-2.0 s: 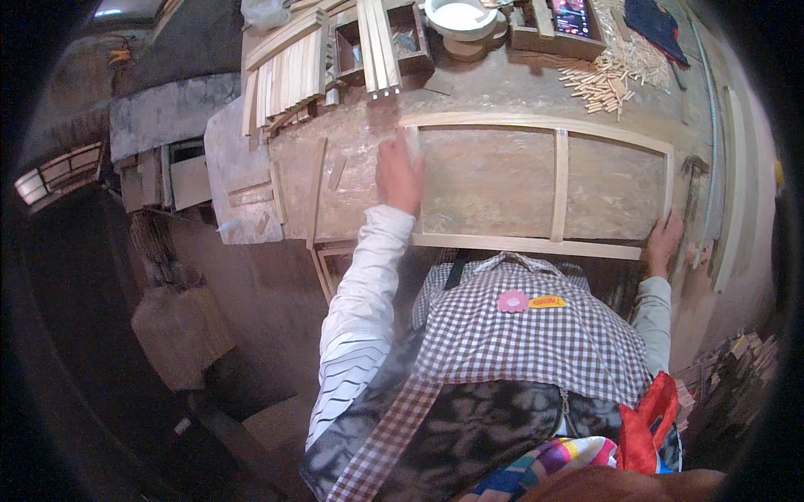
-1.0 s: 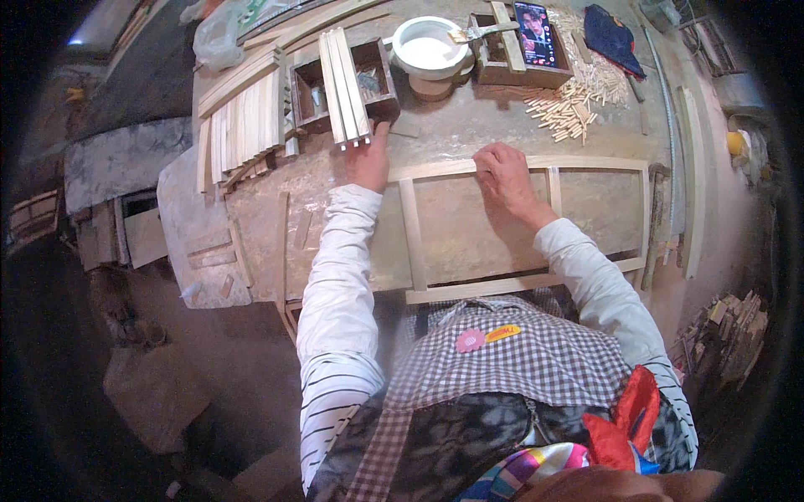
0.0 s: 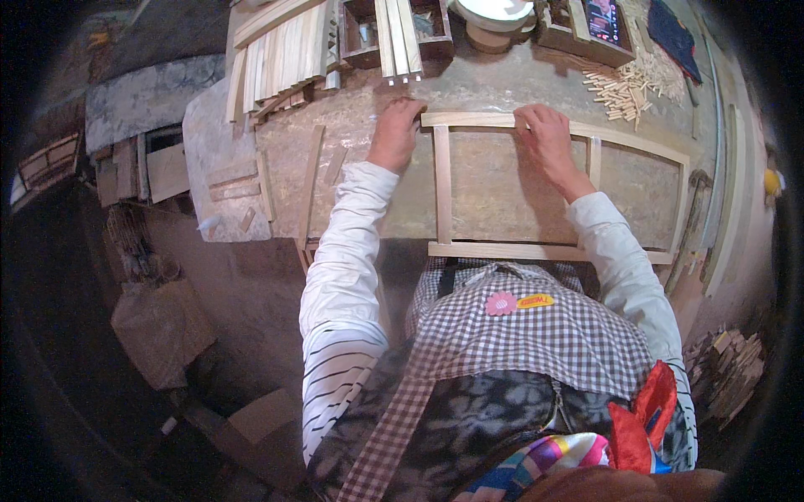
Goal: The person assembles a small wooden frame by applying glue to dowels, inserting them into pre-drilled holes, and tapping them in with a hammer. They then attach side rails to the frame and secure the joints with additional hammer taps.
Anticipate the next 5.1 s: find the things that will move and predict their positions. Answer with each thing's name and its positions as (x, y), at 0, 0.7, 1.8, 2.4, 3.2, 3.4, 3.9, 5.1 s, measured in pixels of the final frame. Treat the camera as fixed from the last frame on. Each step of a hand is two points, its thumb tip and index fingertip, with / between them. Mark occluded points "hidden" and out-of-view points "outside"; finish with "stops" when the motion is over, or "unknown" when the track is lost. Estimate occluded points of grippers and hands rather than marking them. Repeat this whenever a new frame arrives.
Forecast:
wooden frame with crossbars: (563, 191) (562, 187) (562, 187) (562, 187) (562, 187) (562, 187) (561, 189) (542, 182)
claw hammer: (691, 220) (687, 216) (564, 165) (479, 153) (681, 204) (694, 230) stops
small flat wooden block: (335, 166) (344, 168) (429, 133) (425, 134) (398, 155) (388, 166) (363, 166) (363, 166)
thin metal pin: (422, 115) hidden hidden hidden hidden hidden hidden (382, 133)
left hand: (418, 122)/(424, 104) (343, 178)/(332, 170) (426, 132)/(416, 124) (432, 132)/(415, 123) (397, 142)/(395, 145) (388, 141)/(383, 147) (405, 127)/(403, 111) (359, 150)/(349, 142)
right hand: (524, 131)/(517, 113) (675, 235)/(688, 238) (562, 193)/(568, 179) (494, 180)/(505, 167) (671, 209)/(691, 207) (690, 231)/(703, 231) (606, 149)/(607, 124) (575, 261)/(576, 251)

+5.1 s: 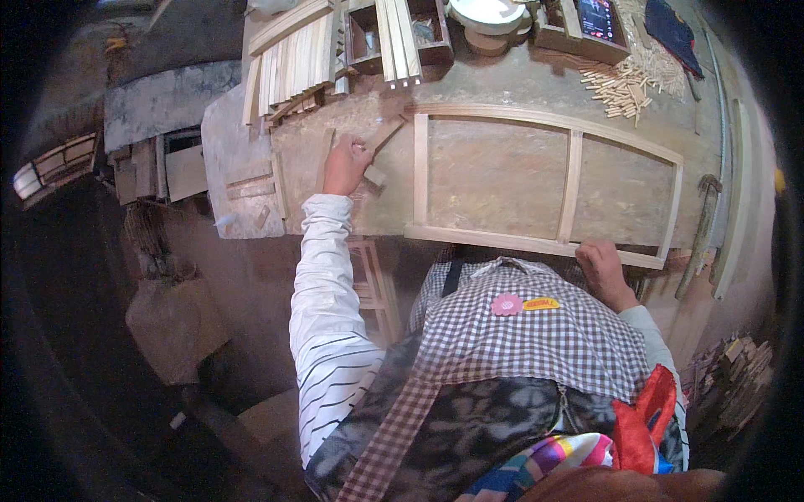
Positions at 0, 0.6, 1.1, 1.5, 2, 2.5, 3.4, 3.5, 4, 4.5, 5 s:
claw hammer: (701, 228) (701, 228) (701, 228) (701, 228) (701, 228) (707, 232) (478, 148) (457, 145) (443, 150) (592, 162) (696, 222)
small flat wooden block: (373, 176) (373, 176) (373, 176) (373, 176) (373, 176) (395, 161) (425, 136) (426, 136) (424, 136) (417, 145) hidden
thin metal pin: (388, 136) (384, 134) (401, 119) (399, 121) hidden hidden hidden hidden hidden hidden hidden
left hand: (368, 152)/(359, 145) (373, 142)/(364, 132) (398, 127)/(396, 111) (398, 127)/(392, 115) (370, 136)/(367, 126) (400, 148)/(396, 139) (410, 134)/(403, 130) (411, 134)/(403, 129) (413, 134)/(401, 128) (402, 143)/(390, 137) (385, 151)/(378, 136)
right hand: (581, 262)/(582, 251) (529, 124)/(520, 101) (526, 132)/(514, 113) (521, 132)/(512, 115) (674, 177)/(688, 172) (693, 239)/(693, 240) (500, 182)/(504, 152) (483, 181)/(486, 149) (478, 177)/(482, 151) (596, 193)/(606, 182) (687, 221)/(700, 221)

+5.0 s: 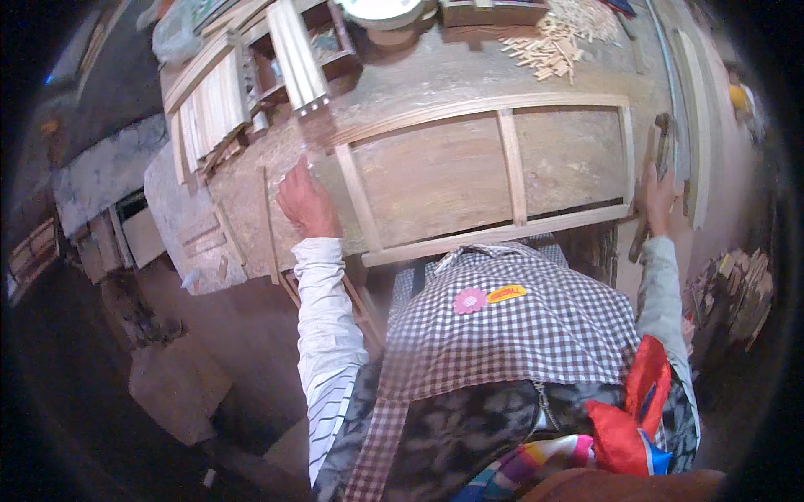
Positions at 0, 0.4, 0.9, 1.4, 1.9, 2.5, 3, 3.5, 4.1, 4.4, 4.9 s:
wooden frame with crossbars: (491, 173) (491, 170) (488, 171) (480, 168) (457, 166) (460, 162) (439, 165) (446, 166) (429, 148) (432, 142) (434, 149)
claw hammer: (661, 166) (658, 144) (665, 165) stops
small flat wooden block: hidden hidden hidden hidden hidden hidden hidden hidden (370, 141) (495, 167) (504, 173)
thin metal pin: hidden hidden hidden hidden hidden hidden hidden hidden hidden (516, 173) (587, 162)
left hand: (319, 175)/(308, 161) (350, 170)/(333, 142) (344, 170)/(328, 152) (324, 171)/(309, 159) (311, 172)/(296, 160) (297, 203)/(286, 188) (279, 208)/(266, 201) (331, 159)/(331, 139) (367, 157)/(358, 142) (501, 180)/(497, 156) (519, 205)/(525, 187)
right hand: (650, 165)/(664, 162) (645, 143)/(657, 131) (623, 138)/(626, 126) (609, 211)/(601, 209) (594, 210)/(589, 203) (600, 180)/(608, 171) (584, 188)/(590, 177) (591, 194)/(596, 181) (578, 167)/(585, 143) (533, 178)/(525, 164) (604, 171)/(608, 158)

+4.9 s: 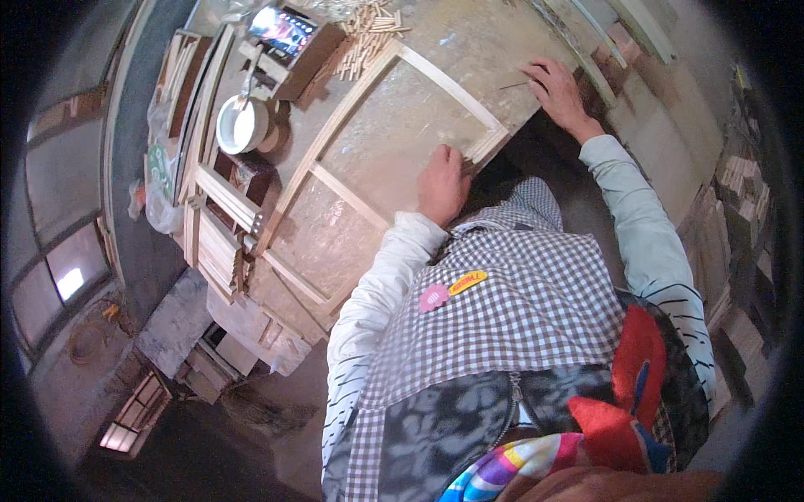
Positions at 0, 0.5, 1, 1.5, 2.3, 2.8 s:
claw hammer: (575, 48) (575, 48) (581, 56) (566, 91) (529, 139) (543, 115)
small flat wooden block: (428, 165) (442, 162) (456, 158) (471, 129) (477, 130) (486, 122)
thin metal pin: (514, 85) (510, 130) (508, 128) hidden hidden hidden
left hand: (469, 178)/(461, 159) (459, 178)/(454, 158) (458, 167)/(446, 157) (467, 133)/(466, 135) (474, 130)/(468, 133) (476, 130)/(469, 128)
right hand: (536, 81)/(529, 66) (514, 128)/(499, 103) (552, 78)/(565, 58) (553, 116)/(554, 118) (544, 165)/(550, 149) (550, 140)/(557, 126)

